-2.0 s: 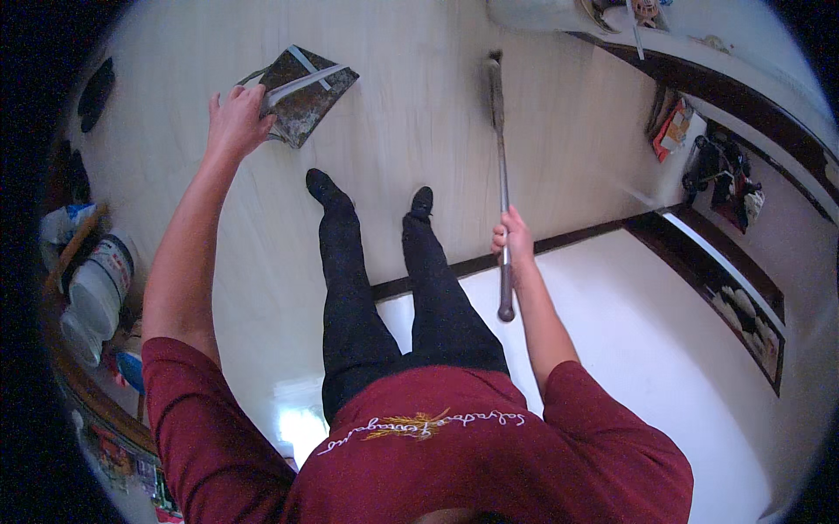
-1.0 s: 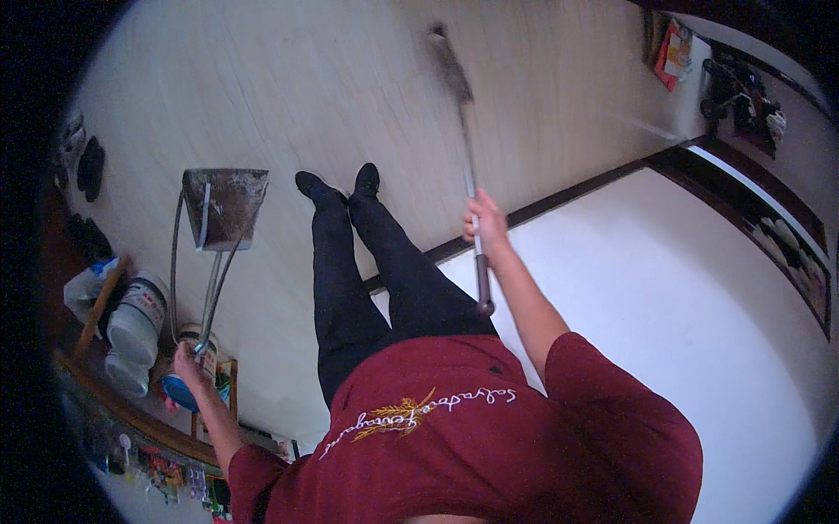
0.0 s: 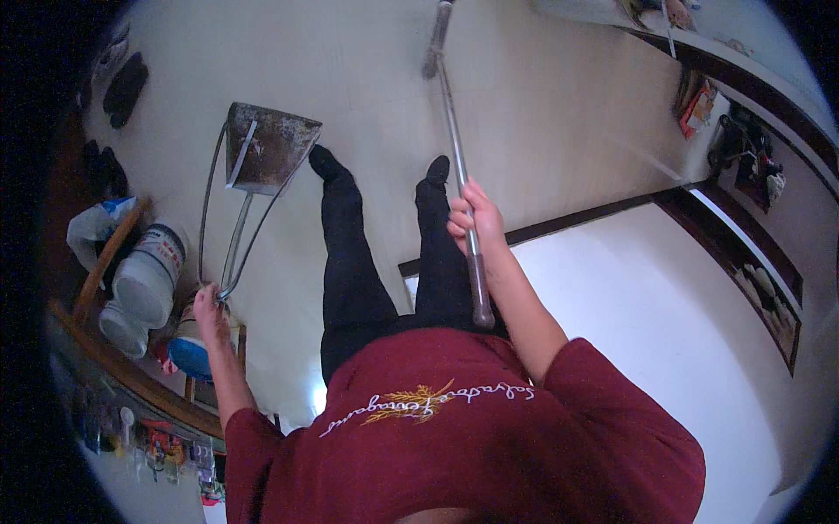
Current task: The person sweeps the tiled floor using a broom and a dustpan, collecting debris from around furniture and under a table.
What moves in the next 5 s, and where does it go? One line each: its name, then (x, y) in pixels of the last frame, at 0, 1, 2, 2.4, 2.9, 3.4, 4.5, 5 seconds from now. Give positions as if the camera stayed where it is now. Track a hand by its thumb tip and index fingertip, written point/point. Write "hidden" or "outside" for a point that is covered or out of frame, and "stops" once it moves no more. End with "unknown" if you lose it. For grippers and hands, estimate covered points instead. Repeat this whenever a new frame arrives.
long-handled metal dustpan: (265, 162) (259, 215) (235, 183) (239, 204) (247, 211) (268, 214) (347, 194) (421, 275)
broom with metal handle: (454, 138) (473, 66) (423, 189) (394, 60) (458, 68) (552, 42) outside outside
left hand: (212, 285)/(211, 289) (227, 317)/(230, 318) (206, 303)/(207, 305) (220, 314)/(219, 314) (249, 322)/(252, 321) (283, 337)/(287, 335) (398, 333)/(402, 329) (489, 347)/(485, 344)
right hand: (468, 187)/(462, 174) (497, 68)/(510, 82) (431, 184)/(438, 189) (389, 35)/(405, 41) (512, 87)/(517, 102) (575, 38)/(583, 42) outside outside

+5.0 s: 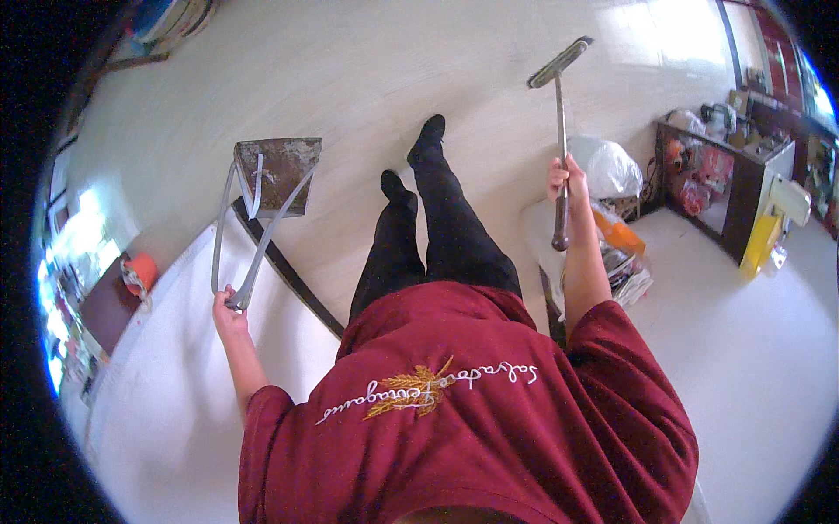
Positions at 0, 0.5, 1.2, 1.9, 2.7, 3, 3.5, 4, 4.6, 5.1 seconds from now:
long-handled metal dustpan: (274, 186) (309, 260) (349, 275) (342, 191) (365, 203) (343, 228) (339, 237) (382, 182) (404, 74) (393, 50)
broom with metal handle: (561, 131) (438, 140) (296, 192) (628, 93) (316, 126) (265, 158) (444, 111) (642, 85) (520, 14) (605, 31)
left hand: (225, 289)/(226, 286) (305, 361)/(301, 360) (344, 373)/(348, 372) (336, 320)/(341, 322) (368, 317)/(372, 320) (369, 331)/(372, 333) (358, 334)/(366, 332) (382, 271)/(390, 271) (376, 119)/(387, 128) (375, 64)/(379, 72)
right hand: (567, 154)/(561, 163) (494, 182)/(498, 192) (332, 190)/(338, 187) (670, 118)/(679, 126) (379, 117)/(389, 118) (307, 148)/(312, 144) (517, 114)/(524, 114) (675, 111)/(682, 118) (557, 36)/(557, 40) (647, 60)/(653, 73)

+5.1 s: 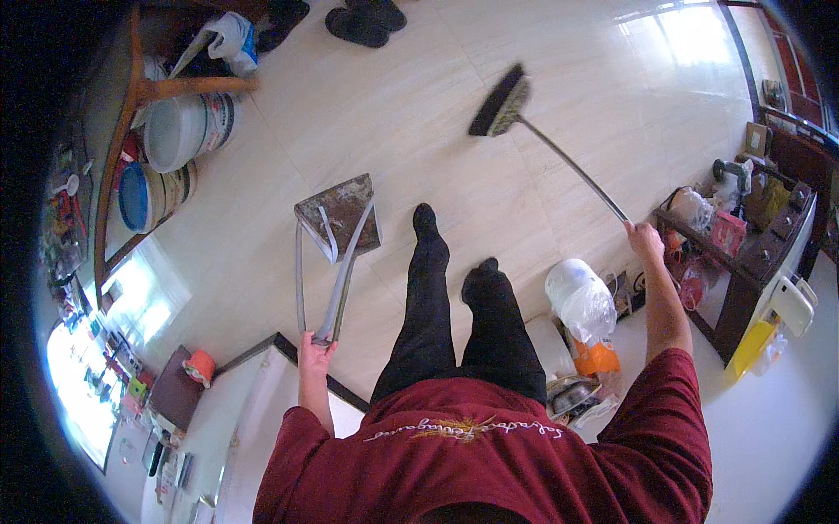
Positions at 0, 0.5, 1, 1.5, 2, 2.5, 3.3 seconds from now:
long-handled metal dustpan: (338, 228) (344, 216) (351, 166) (330, 129) stops
broom with metal handle: (577, 170) (453, 130) (565, 107) (534, 58) (554, 29) (569, 32) outside
left hand: (309, 331)/(316, 332) (298, 319)/(304, 322) (283, 279)/(291, 285) (254, 206)/(258, 215) (274, 163)/(278, 177) (268, 172)/(262, 183) (347, 27)/(352, 34)
right hand: (625, 222)/(634, 232) (521, 166)/(532, 175) (618, 152)/(625, 168) (597, 89)/(610, 103) (629, 45)/(654, 64) (669, 58)/(688, 73) outside

